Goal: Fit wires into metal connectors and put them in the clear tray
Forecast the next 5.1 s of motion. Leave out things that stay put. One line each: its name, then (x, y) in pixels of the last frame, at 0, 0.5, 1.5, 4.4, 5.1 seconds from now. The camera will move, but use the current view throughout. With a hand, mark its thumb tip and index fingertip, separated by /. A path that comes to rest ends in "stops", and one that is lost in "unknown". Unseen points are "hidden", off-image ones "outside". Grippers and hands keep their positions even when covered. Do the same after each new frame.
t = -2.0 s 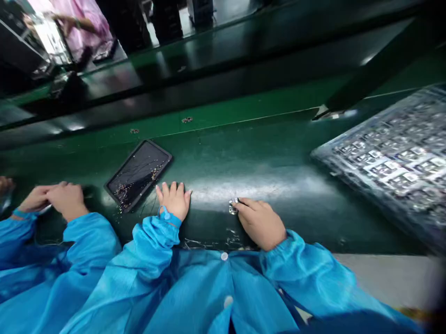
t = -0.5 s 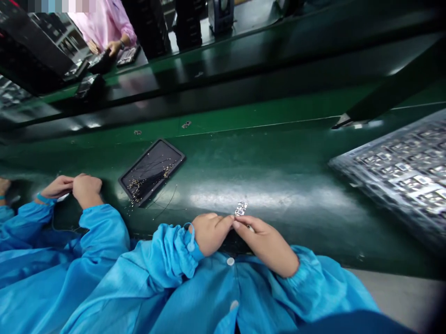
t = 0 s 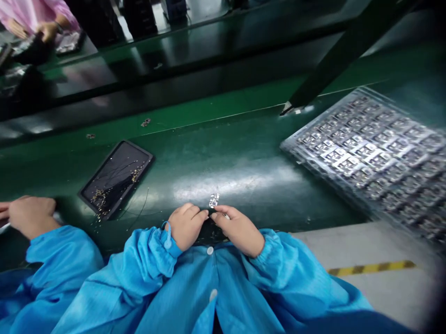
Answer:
small metal connector board: (214, 200) (218, 197) hidden (114, 135) (114, 135)
small metal connector board: hidden hidden hidden (248, 173) (223, 191)
cream pointed stick tool: hidden (230, 200) hidden (263, 177) (234, 190)
left hand: (205, 218)/(207, 215) (208, 201)/(209, 202) (207, 202)/(209, 202) (161, 208)/(149, 203) (167, 246)/(170, 244)
right hand: (213, 215)/(211, 209) (241, 184)/(238, 180) (213, 193)/(208, 194) (248, 175)/(249, 183) (221, 187)/(224, 194)

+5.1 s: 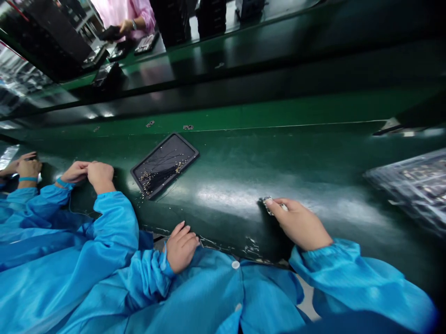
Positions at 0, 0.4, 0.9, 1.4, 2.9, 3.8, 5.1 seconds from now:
small metal connector board: (268, 204) (268, 203) (271, 201) (271, 205) (269, 202) (265, 198) (207, 108)
cream pointed stick tool: (284, 207) hidden hidden hidden (271, 246) (268, 203) hidden
black tray of wires: (164, 165) (165, 160) (165, 164) (188, 172) (198, 163) stops
left hand: (194, 238)/(197, 237) (171, 165)/(165, 159) (173, 182)/(167, 175) (189, 187)/(187, 185) (243, 218)/(246, 213) (246, 205)/(245, 205) (197, 174)/(189, 166)
right hand: (267, 199)/(267, 207) (264, 200)/(261, 204) (268, 197)/(265, 203) (264, 199)/(264, 199) (253, 217)/(248, 222) (278, 201)/(279, 193) (369, 188)/(357, 184)

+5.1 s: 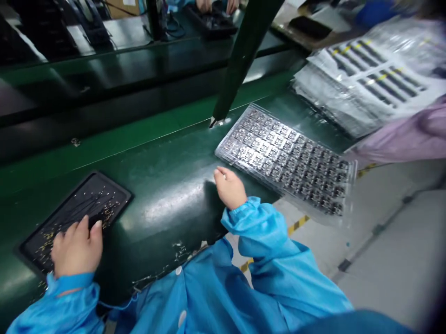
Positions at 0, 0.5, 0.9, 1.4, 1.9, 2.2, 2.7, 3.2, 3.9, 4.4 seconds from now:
cream pointed stick tool: hidden hidden hidden hidden hidden (185, 242) (174, 221) stops
left hand: (100, 224)/(90, 218) (106, 239)/(98, 228) (91, 234)/(87, 226) (125, 232)/(126, 227) (154, 236)/(156, 228) (159, 236)/(161, 232) (163, 232)/(163, 229) stops
right hand: (214, 171)/(212, 169) (232, 156)/(234, 162) unknown

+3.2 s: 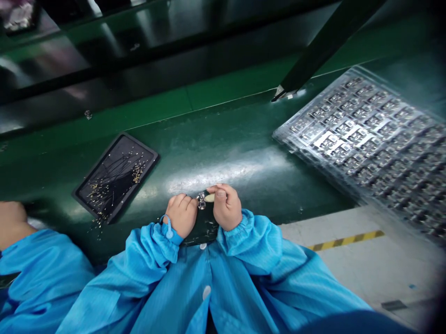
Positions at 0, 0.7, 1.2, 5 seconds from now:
small metal connector board: (201, 200) (201, 205) (202, 202) (52, 109)
left hand: (197, 204)/(197, 202) (195, 204)/(196, 204) (197, 203)/(196, 203) (124, 177)/(125, 179)
right hand: (217, 193)/(215, 186) (200, 186)/(198, 192) (217, 188)/(216, 183) (201, 199)/(201, 195)

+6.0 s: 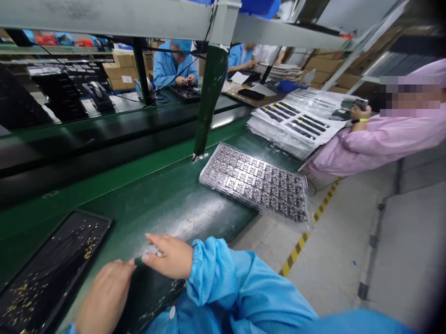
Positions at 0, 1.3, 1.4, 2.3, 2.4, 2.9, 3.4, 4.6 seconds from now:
small metal connector board: (153, 251) (165, 247) stops
cream pointed stick tool: hidden hidden hidden (193, 286) (192, 284) (192, 282) (191, 271) (175, 242)
left hand: (124, 276)/(132, 266) (158, 266)/(160, 261) (159, 267)/(161, 264) (164, 277)/(166, 270) (164, 276)/(167, 272) (165, 270)/(170, 267) (162, 263)/(164, 258) (164, 256)/(164, 255)
right hand: (144, 260)/(143, 238) (159, 265)/(155, 261) (160, 268)/(157, 265) (167, 269)/(164, 278) (168, 269)/(166, 278) (168, 266)/(169, 274) (174, 250)/(172, 256) (180, 233)/(179, 229)

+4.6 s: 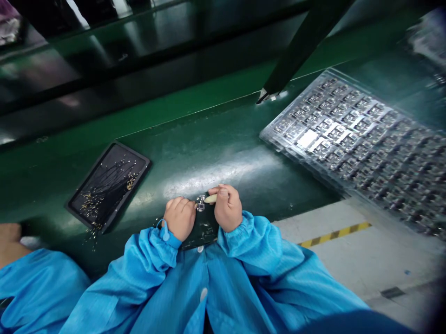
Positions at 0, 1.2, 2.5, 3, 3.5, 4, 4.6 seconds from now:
small metal connector board: (200, 202) (200, 202) (104, 116) stops
small metal connector board: (322, 148) (322, 148) (321, 139) (199, 206) stops
cream pointed stick tool: (211, 199) (208, 200) hidden hidden hidden (218, 212) (208, 200)
left hand: (195, 206)/(195, 205) (195, 206)/(195, 206) (170, 187)/(169, 180) (181, 199)/(181, 195) (190, 211)/(193, 207) stops
right hand: (219, 192)/(217, 187) (213, 193)/(209, 189) (320, 143)/(318, 141) (203, 210)/(196, 210) (195, 208)/(192, 213) (214, 185)/(209, 188) (216, 193)/(214, 186)

